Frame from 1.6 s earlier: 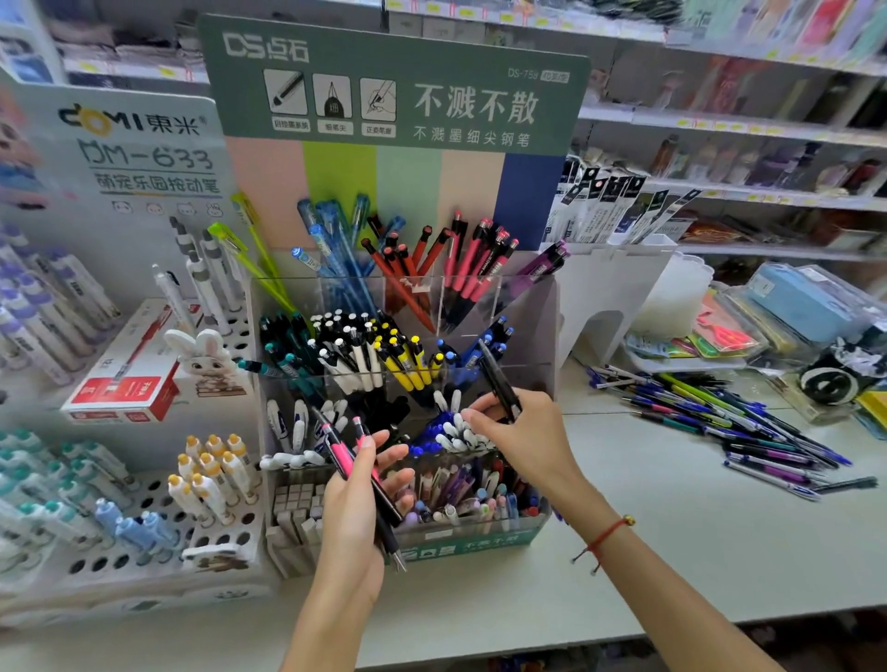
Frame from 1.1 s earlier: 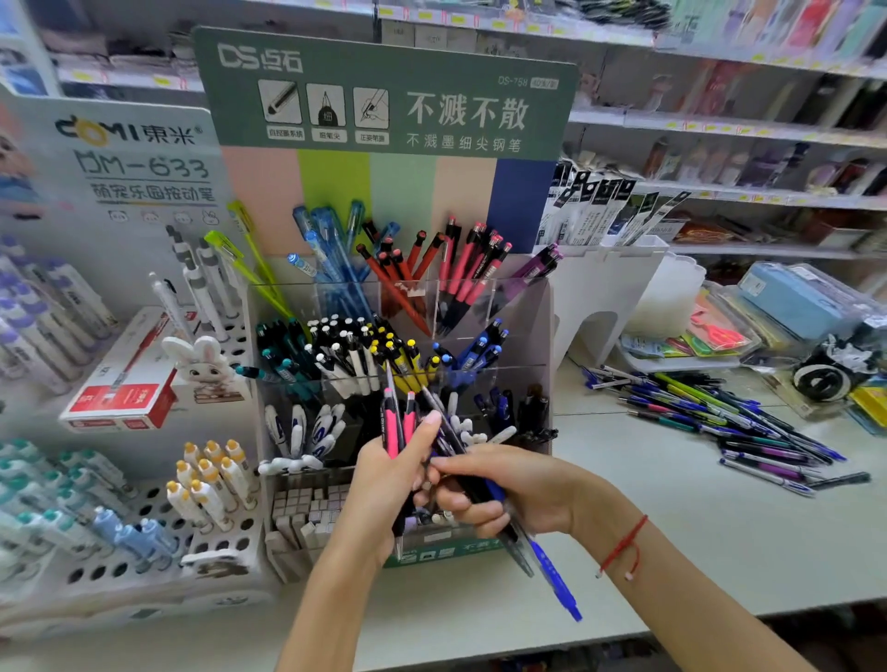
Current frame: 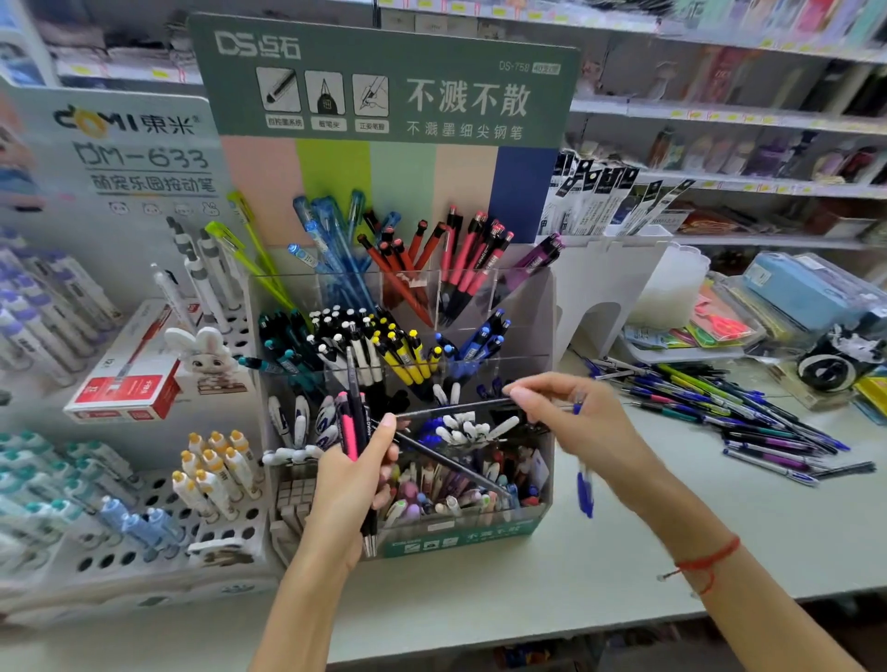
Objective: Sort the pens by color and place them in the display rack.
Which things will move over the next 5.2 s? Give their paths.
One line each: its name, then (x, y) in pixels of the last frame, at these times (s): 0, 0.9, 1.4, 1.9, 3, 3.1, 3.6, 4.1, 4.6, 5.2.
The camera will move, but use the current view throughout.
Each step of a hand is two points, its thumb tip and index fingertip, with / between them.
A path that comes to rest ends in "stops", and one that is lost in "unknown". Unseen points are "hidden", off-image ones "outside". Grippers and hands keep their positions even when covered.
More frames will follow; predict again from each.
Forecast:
bunch of black pens: (455, 407) (412, 468) (452, 450) (451, 382) (352, 417) hidden hidden hidden hidden hidden
blue ballpoint pen: (582, 457) (533, 484) (571, 457) (539, 391) (408, 406) (417, 467) (453, 439) (442, 462) (450, 402) hidden
pink and black pen: (360, 450) (381, 447) (384, 449) (240, 479) (250, 489) (286, 484) (392, 469) (377, 448) (306, 467) (334, 469)
pink and black pen: (351, 446) (372, 453) (376, 454) (230, 481) (244, 490) (280, 485) (385, 472) (356, 453) (298, 464) (319, 480)
slim black pen: (356, 409) (405, 413) (403, 419) (234, 437) (248, 453) (292, 454) (404, 433) (367, 421) (301, 433) (325, 461)
left hand: (390, 416)/(401, 446) (417, 437)/(430, 457) (434, 450)/(435, 479) (278, 439)/(304, 437) (299, 455)/(313, 451) (335, 452)/(354, 454) (433, 457)/(448, 450) (418, 436)/(420, 440) (326, 424)/(344, 420) (339, 431)/(366, 415)
right hand: (519, 389)/(506, 389) (458, 418)/(437, 431) (499, 401)/(481, 407) (495, 358)/(487, 351) (361, 398)/(351, 393) (405, 366)/(378, 374) (458, 396)/(444, 393) (449, 461)/(423, 457) (466, 377)/(469, 385) (420, 414)/(418, 402)

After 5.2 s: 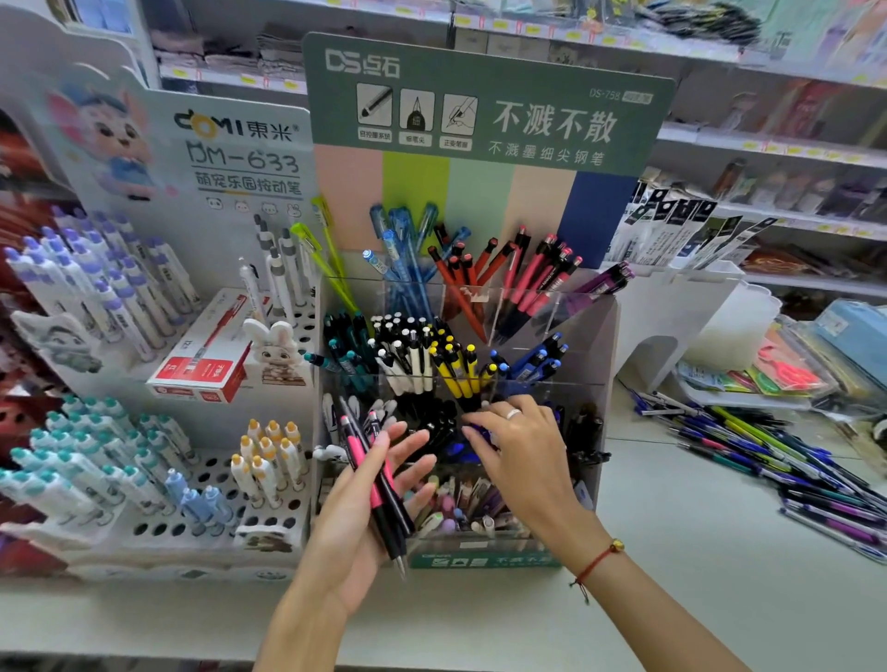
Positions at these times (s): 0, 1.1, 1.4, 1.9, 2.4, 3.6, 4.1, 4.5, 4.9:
pink and black pen: (385, 474) (484, 465) (424, 519) (462, 494) (552, 409) (518, 287) hidden hidden hidden
pink and black pen: (370, 482) (356, 495) (391, 485) (452, 459) (544, 395) (511, 277) hidden hidden hidden
slim black pen: (377, 464) (350, 452) (384, 442) (445, 452) hidden (407, 402) (421, 404) (451, 415) hidden
left hand: (394, 437)/(419, 424) (364, 439)/(385, 458) (415, 448)/(430, 449) (464, 457)/(484, 474) (455, 400)/(488, 407) (403, 386)/(437, 383) (411, 405)/(427, 412) (369, 455)/(361, 416) (368, 462)/(361, 415)
right hand: (468, 429)/(466, 417) (489, 368)/(483, 397) (424, 430)/(420, 438) (474, 406)/(464, 409) (575, 348)/(564, 377) (517, 265)/(522, 233) (458, 404)/(451, 402) (457, 394)/(457, 415) (431, 460)/(430, 432)

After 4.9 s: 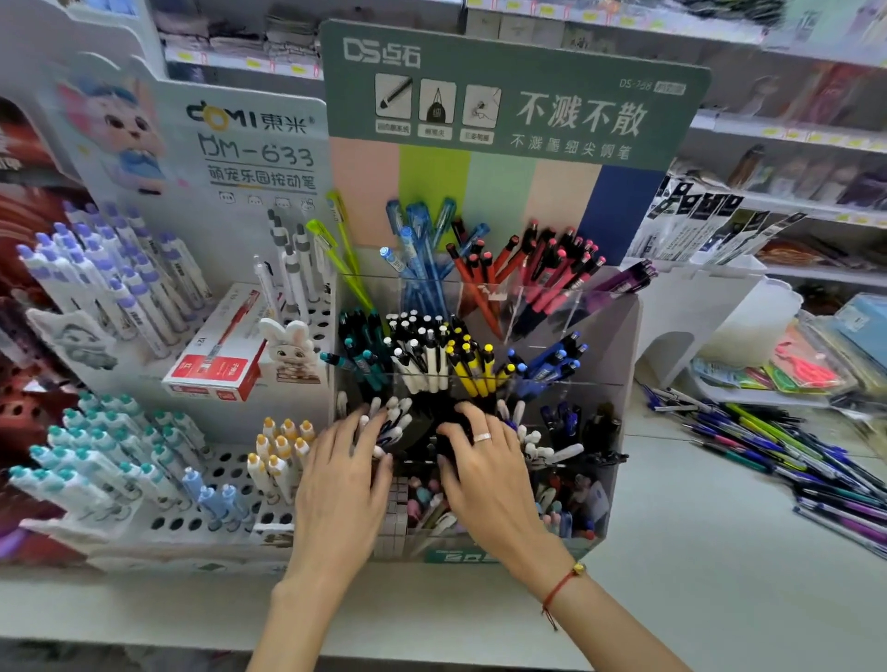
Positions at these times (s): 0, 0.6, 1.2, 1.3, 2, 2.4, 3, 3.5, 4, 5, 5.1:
white pen with blue trim: hidden hidden hidden hidden hidden hidden (825, 494) (745, 531) (595, 576) (470, 586) (462, 573)
purple and black pen: hidden hidden hidden hidden hidden hidden (838, 473) (764, 500) (627, 527) (506, 423) (504, 421)
black gel pen: hidden hidden hidden hidden hidden hidden (816, 458) (746, 473) (633, 472) (493, 493) (483, 495)
teal and black pen: hidden hidden hidden hidden hidden hidden hidden (752, 474) (609, 486) (473, 466) (458, 468)
blue ballpoint pen: hidden hidden hidden hidden hidden hidden (753, 455) (732, 500) (589, 527) (451, 540) (446, 513)
black pen with gray cap: hidden hidden hidden hidden hidden hidden (748, 463) (720, 514) (571, 537) (444, 540) (433, 543)
left hand: (383, 461)/(376, 413) (714, 490)/(715, 469) (732, 456)/(729, 419) (735, 472)/(750, 433) (744, 451)/(729, 437) (739, 456)/(723, 444) (761, 438)/(762, 446) (760, 463)/(780, 509) (634, 513)/(638, 530) (485, 504)/(502, 490) (477, 496)/(492, 492)
right hand: (446, 459)/(445, 431) (746, 522)/(728, 512) (830, 533)/(845, 497) (826, 519)/(834, 488) (844, 537)/(821, 498) (830, 524)/(825, 493) (817, 434)/(804, 431) (751, 446)/(724, 446) (601, 463)/(575, 462) (461, 428)/(475, 441) (461, 423)/(469, 443)

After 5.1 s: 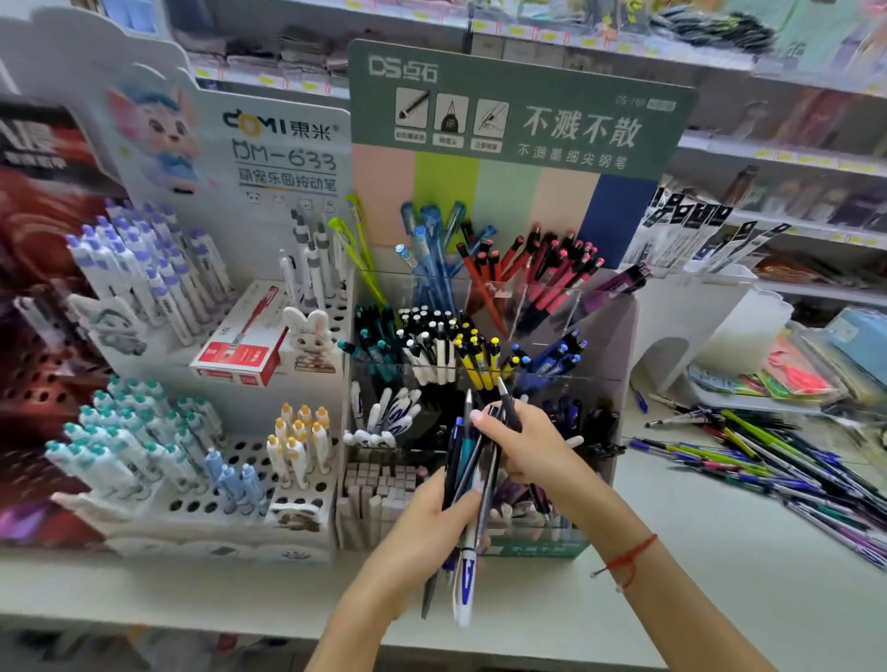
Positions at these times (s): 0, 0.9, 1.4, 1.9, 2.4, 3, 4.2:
white pen with blue trim: (470, 547) (351, 519) (396, 502) (397, 492) (400, 477) (482, 441) (450, 424)
purple and black pen: (509, 409) (456, 407) (458, 408) (485, 395) (544, 360) (608, 281) (612, 283)
black gel pen: (489, 478) (435, 429) hidden hidden hidden hidden hidden
teal and black pen: (466, 450) (342, 446) (372, 440) (376, 432) (376, 415) (460, 376) (402, 393)
blue ballpoint pen: (455, 492) (333, 465) (373, 486) (374, 474) (372, 450) (458, 413) (417, 431)
black pen with gray cap: (442, 520) (334, 500) (371, 514) (375, 509) (381, 491) (460, 446) (424, 438)
left hand: (484, 476)/(498, 473) (356, 457)/(378, 458) (394, 457)/(410, 447) (398, 453)/(413, 437) (399, 439)/(419, 429) (482, 398)/(496, 397) (435, 400)/(455, 398)
right hand: (469, 410)/(476, 430) (428, 408)/(457, 399) (443, 411)/(451, 399) (480, 398)/(459, 385) (560, 377)/(550, 365) (616, 267)/(642, 249) (461, 463)/(474, 444)

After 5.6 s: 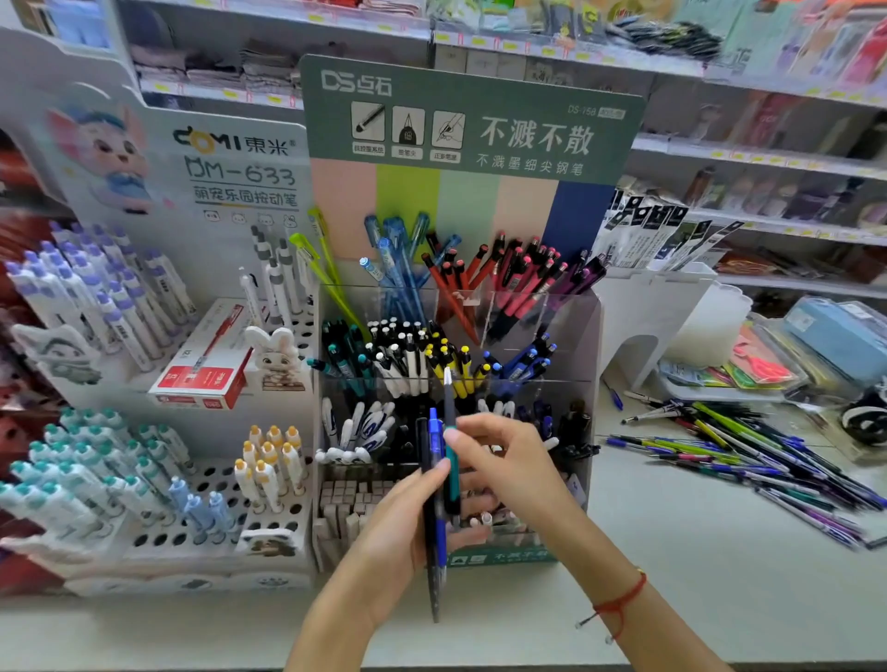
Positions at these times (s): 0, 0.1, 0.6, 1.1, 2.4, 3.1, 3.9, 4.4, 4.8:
teal and black pen: (452, 443) (469, 395) (371, 345) (341, 346) hidden hidden hidden hidden hidden
blue ballpoint pen: (438, 492) (407, 479) (301, 487) (290, 486) (511, 414) (454, 444) hidden hidden hidden
black pen with gray cap: (428, 520) (404, 511) (298, 508) (285, 513) (380, 457) (355, 407) (432, 439) hidden hidden
left hand: (456, 460)/(481, 458) (417, 449)/(445, 440) (303, 450)/(332, 431) (294, 452)/(331, 432) (366, 431)/(403, 421) (380, 418)/(377, 405) (432, 458)/(424, 416) (673, 450)/(671, 438) (652, 459)/(638, 431)
right hand: (448, 427)/(443, 427) (468, 386)/(463, 384) (374, 323)/(383, 326) (331, 341)/(348, 321) (537, 393)/(530, 387) (467, 433)/(471, 439) (482, 468)/(472, 427) (716, 497)/(704, 481) (789, 525)/(792, 492)

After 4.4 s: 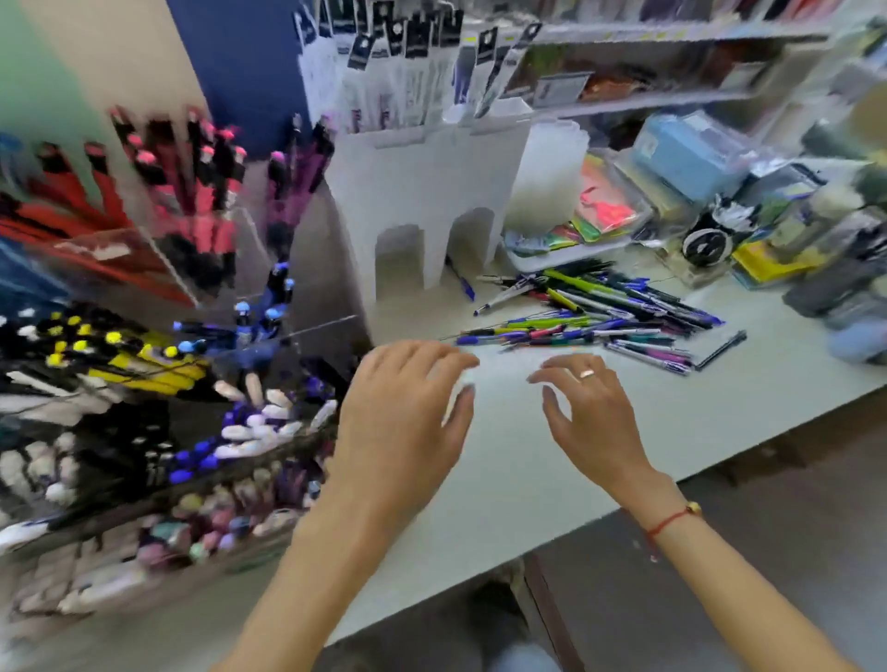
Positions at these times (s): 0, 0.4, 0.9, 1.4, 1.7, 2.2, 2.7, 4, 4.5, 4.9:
bunch of colored pens: hidden (532, 331) (532, 331) (546, 326) (553, 333) (526, 332) (536, 367) (389, 327) (35, 459) outside
bunch of white and blue pens: hidden (660, 310) (660, 310) (628, 297) (632, 301) (646, 288) (651, 321) (530, 308) hidden outside
left hand: (465, 384)/(468, 364) (502, 352)/(487, 324) (517, 352)/(485, 322) (551, 340)/(529, 324) (552, 341)/(543, 321) (522, 344)/(508, 347) (546, 365)/(553, 374) (430, 344)/(422, 317) (112, 465)/(118, 445) (18, 554)/(6, 563)
right hand: (548, 392)/(534, 379) (634, 376)/(637, 341) (635, 378)/(624, 353) (607, 354)/(600, 337) (623, 363)/(608, 341) (628, 345)/(611, 338) (584, 359)/(571, 362) (473, 369)/(454, 386) (301, 476)/(290, 455) (222, 411)/(230, 414)

